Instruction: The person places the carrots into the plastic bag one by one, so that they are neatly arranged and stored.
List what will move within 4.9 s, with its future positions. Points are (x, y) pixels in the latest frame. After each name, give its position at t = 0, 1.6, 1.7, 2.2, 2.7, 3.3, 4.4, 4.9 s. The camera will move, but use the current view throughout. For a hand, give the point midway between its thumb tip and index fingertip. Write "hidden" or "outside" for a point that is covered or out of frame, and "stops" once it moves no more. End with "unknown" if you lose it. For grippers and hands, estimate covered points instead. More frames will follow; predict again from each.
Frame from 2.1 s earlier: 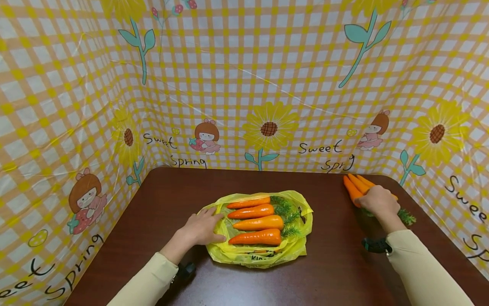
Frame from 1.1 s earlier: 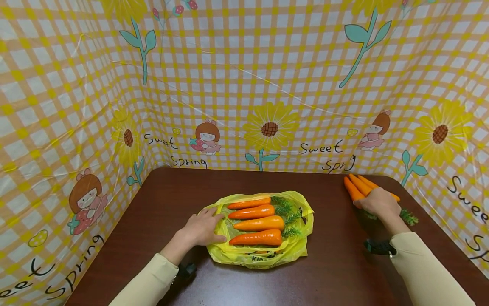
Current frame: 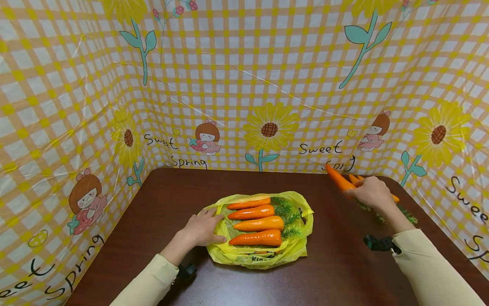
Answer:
deep orange carrot with green top: (342, 180) (308, 174) (305, 174) (291, 176) (277, 182) (266, 192) (254, 202) (254, 201)
right hand: (358, 191) (330, 179) (327, 179) (315, 180) (303, 185) (293, 192) (280, 198) (279, 198)

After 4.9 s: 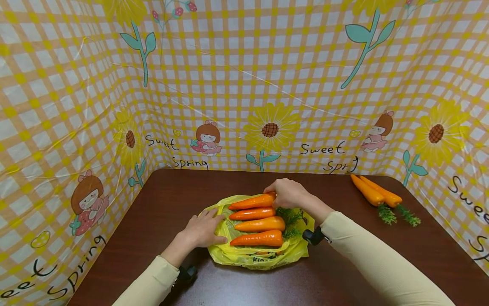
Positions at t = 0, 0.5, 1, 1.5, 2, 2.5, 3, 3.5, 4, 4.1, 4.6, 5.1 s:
right hand: (280, 199) (279, 197) (277, 196) (276, 190) (290, 182) (316, 173) (337, 171) (354, 171) (364, 175) (366, 176) (374, 182) (382, 188)

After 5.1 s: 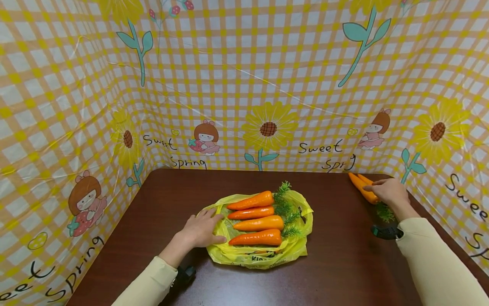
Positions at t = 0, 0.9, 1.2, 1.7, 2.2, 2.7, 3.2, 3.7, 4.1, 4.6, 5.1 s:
light orange carrot with green top: (366, 190) (365, 190) (364, 190) (363, 191) (363, 189) (358, 184) (347, 177) (337, 174) (327, 173) (315, 174) (298, 180)
right hand: (380, 187) (383, 193) (383, 196) (382, 198) (381, 197) (375, 191) (365, 184) (356, 180) (347, 178) (336, 178) (322, 182)

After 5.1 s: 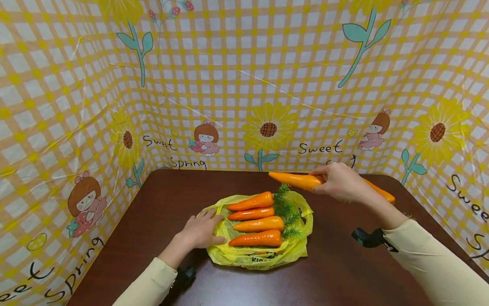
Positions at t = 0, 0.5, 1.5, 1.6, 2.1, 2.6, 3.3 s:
light orange carrot with green top: (298, 181) (280, 192) (258, 211) (256, 210) (254, 214) (252, 214) (243, 217)
right hand: (322, 182) (306, 192) (285, 206) (284, 207) (281, 211) (279, 210) (273, 211)

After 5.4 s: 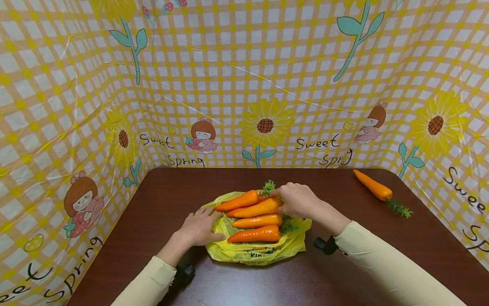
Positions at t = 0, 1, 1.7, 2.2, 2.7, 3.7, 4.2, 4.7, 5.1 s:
deep orange carrot with green top: (240, 201) (240, 201) (239, 201) (241, 199) (250, 197) stops
right hand: (285, 203) (267, 192) (264, 195) (267, 194) (278, 191) (280, 187) (296, 174) (319, 166) (336, 161)

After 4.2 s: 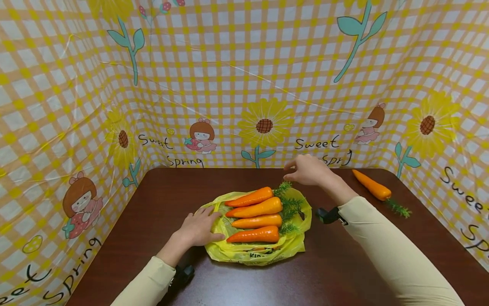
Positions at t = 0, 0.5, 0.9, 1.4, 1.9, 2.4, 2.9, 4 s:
right hand: (295, 174) (318, 166) (335, 162) (353, 162) (364, 166) (374, 171) (382, 179) (390, 190)

